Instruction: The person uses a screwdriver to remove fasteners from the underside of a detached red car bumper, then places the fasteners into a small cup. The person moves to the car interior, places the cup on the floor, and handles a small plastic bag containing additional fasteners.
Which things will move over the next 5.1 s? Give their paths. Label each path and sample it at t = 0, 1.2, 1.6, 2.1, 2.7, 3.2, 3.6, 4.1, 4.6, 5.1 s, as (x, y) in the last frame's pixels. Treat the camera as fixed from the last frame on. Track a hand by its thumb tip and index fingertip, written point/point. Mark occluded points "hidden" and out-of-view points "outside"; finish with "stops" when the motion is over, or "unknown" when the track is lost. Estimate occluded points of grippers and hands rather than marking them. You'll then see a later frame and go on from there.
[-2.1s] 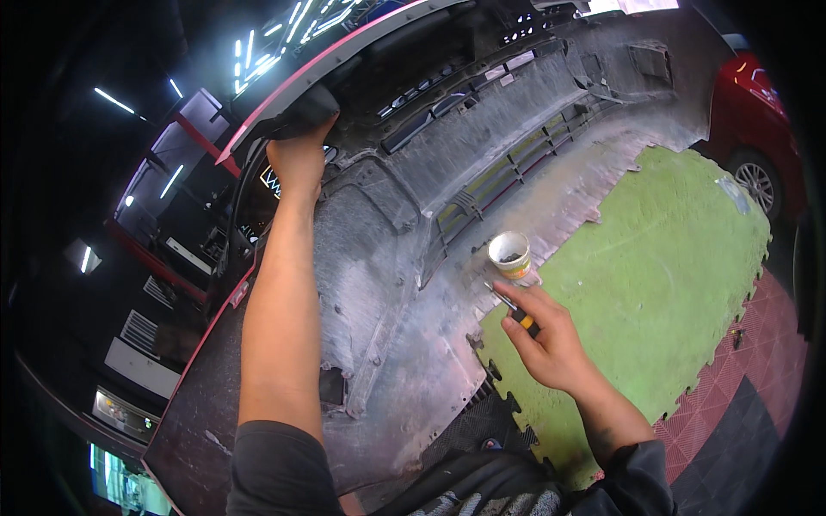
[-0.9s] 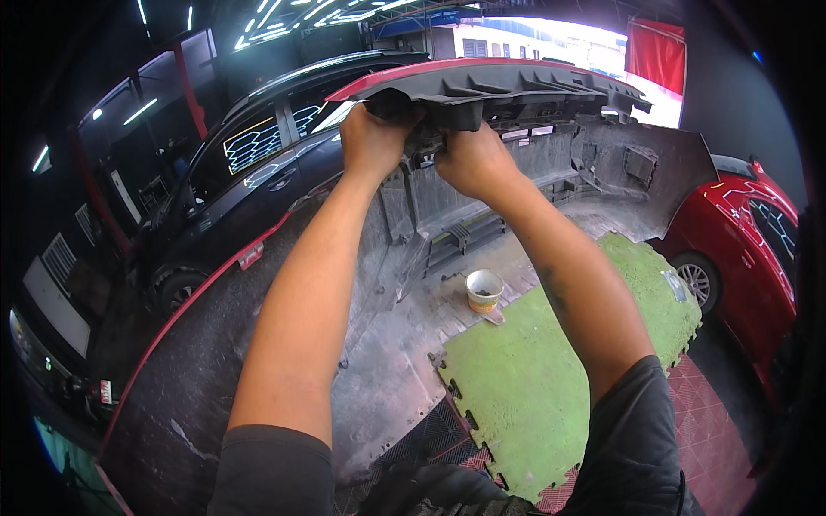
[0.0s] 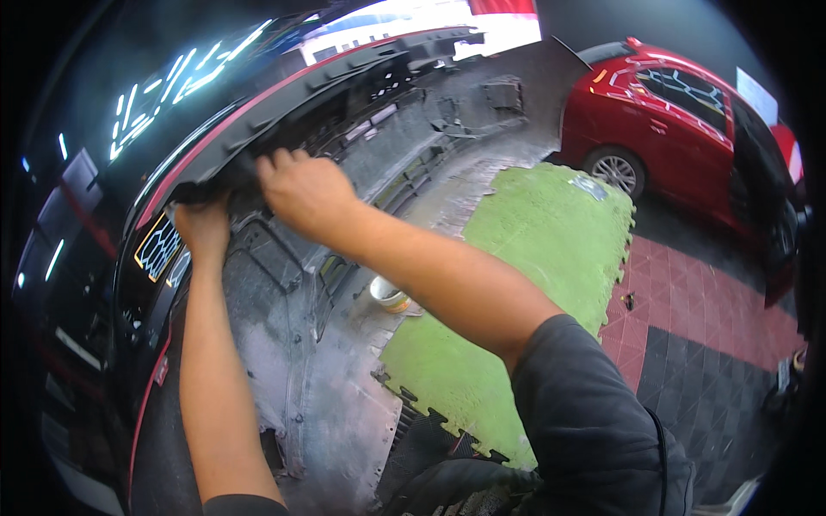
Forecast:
yellow and black stubby screwdriver: hidden hidden hidden hidden hidden hidden (422, 304) (470, 377) (475, 453) (509, 477)
left hand: (225, 186)/(216, 182) (230, 179)/(224, 179) (231, 178)/(222, 182) (232, 176)/(224, 182) (234, 178)/(222, 181) (228, 177)/(217, 178) (217, 180)/(210, 181) (185, 217)/(171, 217) (430, 434)/(454, 427) (450, 460)/(476, 449)
right hand: (275, 192)/(278, 174) (270, 194)/(284, 165) (259, 203)/(284, 173) (263, 198)/(285, 188) (275, 199)/(278, 195) (256, 196)/(279, 186) (410, 313)/(424, 313) (455, 388)/(464, 381) (475, 453)/(465, 446) (512, 475)/(498, 474)

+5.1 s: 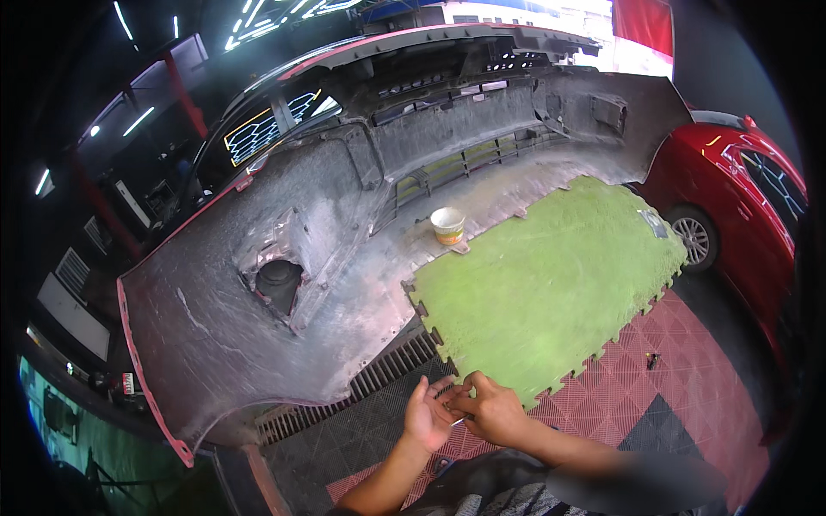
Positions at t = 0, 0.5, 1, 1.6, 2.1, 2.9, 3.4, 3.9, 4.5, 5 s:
yellow and black stubby screwdriver: (465, 415) (617, 331) (634, 301) (618, 280) (593, 262) (572, 249) (589, 195) (587, 147) (503, 66) (493, 66)
left hand: (425, 378)/(452, 381) (584, 326)/(593, 328) (599, 299)/(600, 299) (592, 277)/(592, 279) (569, 263)/(570, 264) (549, 246)/(551, 250) (547, 235)/(551, 238) (511, 218)/(509, 222) (419, 40)/(377, 26) (400, 65)/(368, 52)
right hand: (468, 415)/(457, 406) (600, 329)/(602, 315) (632, 310)/(623, 291) (610, 285)/(603, 270) (588, 268)/(578, 254) (571, 255)/(553, 243) (587, 202)/(576, 186) (589, 151)/(574, 134) (508, 73)/(496, 62) (499, 73)/(487, 61)

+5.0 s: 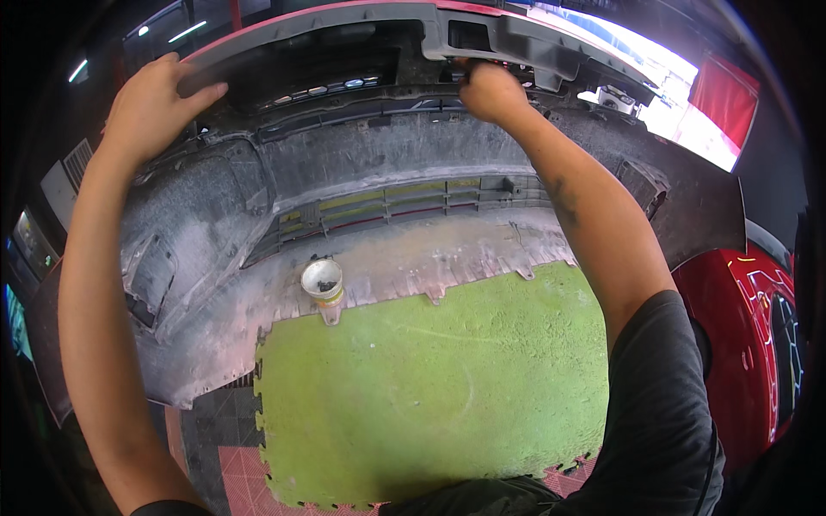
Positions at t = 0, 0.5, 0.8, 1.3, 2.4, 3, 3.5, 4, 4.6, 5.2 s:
yellow and black stubby screwdriver: (465, 74) (464, 79) (482, 79) (479, 73) (467, 76) (464, 74) (461, 71) (461, 73) (470, 72) (488, 87)
left hand: (216, 90)/(192, 71) (224, 84)/(205, 78) (224, 87)/(205, 78) (227, 86)/(202, 81) (223, 91)/(197, 85) (220, 91)/(199, 85) (216, 94)/(195, 86) (220, 93)/(200, 85) (231, 89)/(210, 78) (214, 87)/(197, 75)
right hand: (468, 87)/(460, 66) (466, 86)/(469, 75) (470, 87)/(475, 69) (469, 78)/(488, 71) (463, 77)/(477, 85) (466, 79)/(478, 87) (452, 79)/(469, 82) (465, 85)/(474, 84) (456, 69)/(466, 72) (474, 93)/(490, 94)

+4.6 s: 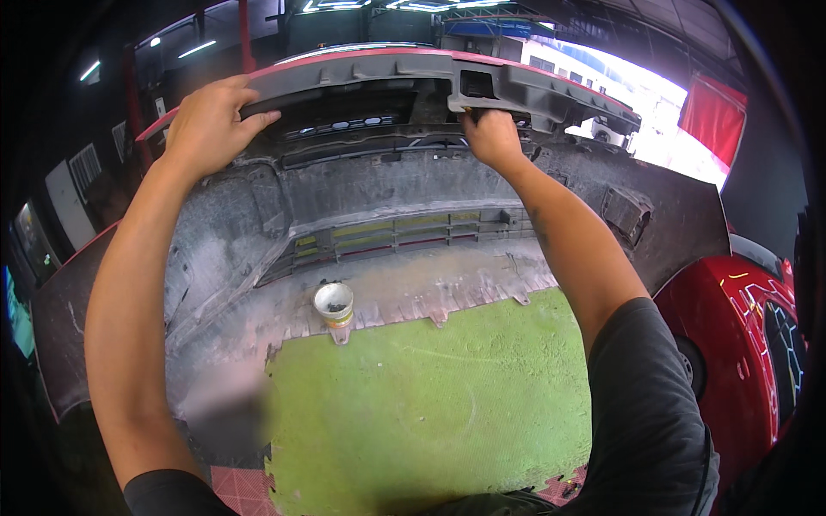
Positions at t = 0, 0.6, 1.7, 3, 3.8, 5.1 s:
yellow and black stubby screwdriver: (471, 114) (486, 128) (534, 407) (626, 342) (591, 144) (578, 135)
left hand: (269, 116)/(247, 103) (253, 112)/(236, 98) (279, 94)/(258, 73) (641, 173)/(623, 139) (549, 86)/(516, 66) (555, 90)/(524, 69)
right hand: (459, 111)/(467, 113) (474, 134)/(488, 134) (540, 410)/(531, 413) (614, 343)/(611, 342) (577, 135)/(577, 133) (573, 127)/(575, 134)

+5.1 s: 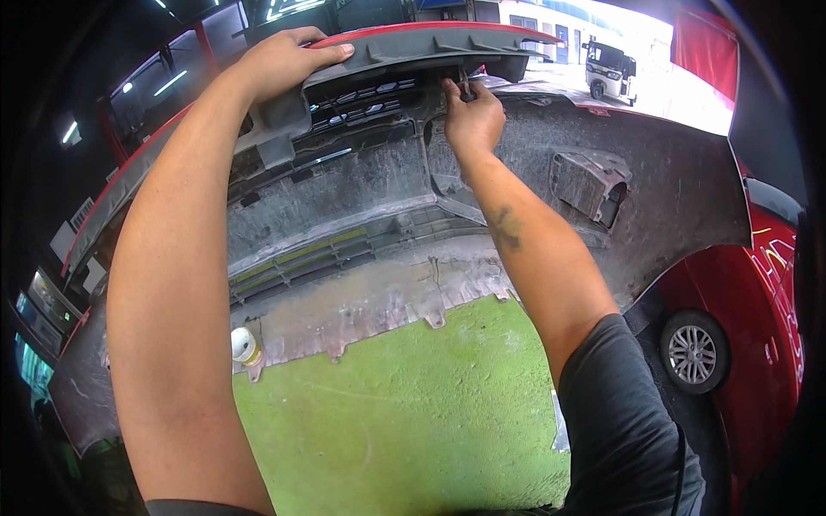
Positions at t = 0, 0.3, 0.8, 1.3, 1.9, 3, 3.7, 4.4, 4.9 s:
yellow and black stubby screwdriver: (466, 90) (469, 95) (468, 90) (486, 110) (476, 100) (474, 100) (471, 98) (483, 94) (481, 89)
right hand: (448, 83)/(464, 90) (454, 90)/(465, 84) (452, 93)/(471, 91) (481, 119)/(488, 93) (476, 114)/(474, 89) (466, 102)/(490, 101) (458, 107)/(491, 95) (461, 93)/(492, 96) (465, 98)/(488, 98)

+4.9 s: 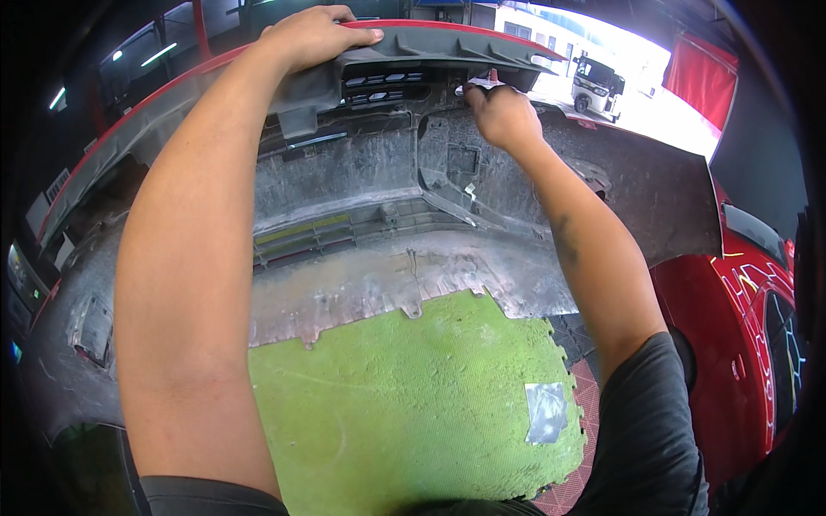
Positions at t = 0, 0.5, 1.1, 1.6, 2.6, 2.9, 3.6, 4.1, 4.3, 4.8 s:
yellow and black stubby screwdriver: (480, 92) (465, 92) (463, 93) (462, 94) (549, 410) (563, 425) (568, 473) outside outside outside
left hand: (374, 42)/(343, 20) (375, 41)/(343, 24) (379, 36)/(345, 25) (370, 43)/(337, 18) (319, 35)/(298, 20) (286, 31)/(263, 20) (357, 399)/(340, 385) outside outside (228, 373)/(207, 347)
right hand: (465, 98)/(485, 101) (455, 97)/(477, 95) (460, 85)/(479, 95) (448, 97)/(471, 98) (539, 410)/(543, 404) (553, 427)/(557, 421) (556, 479)/(561, 467) outside outside outside/(415, 511)

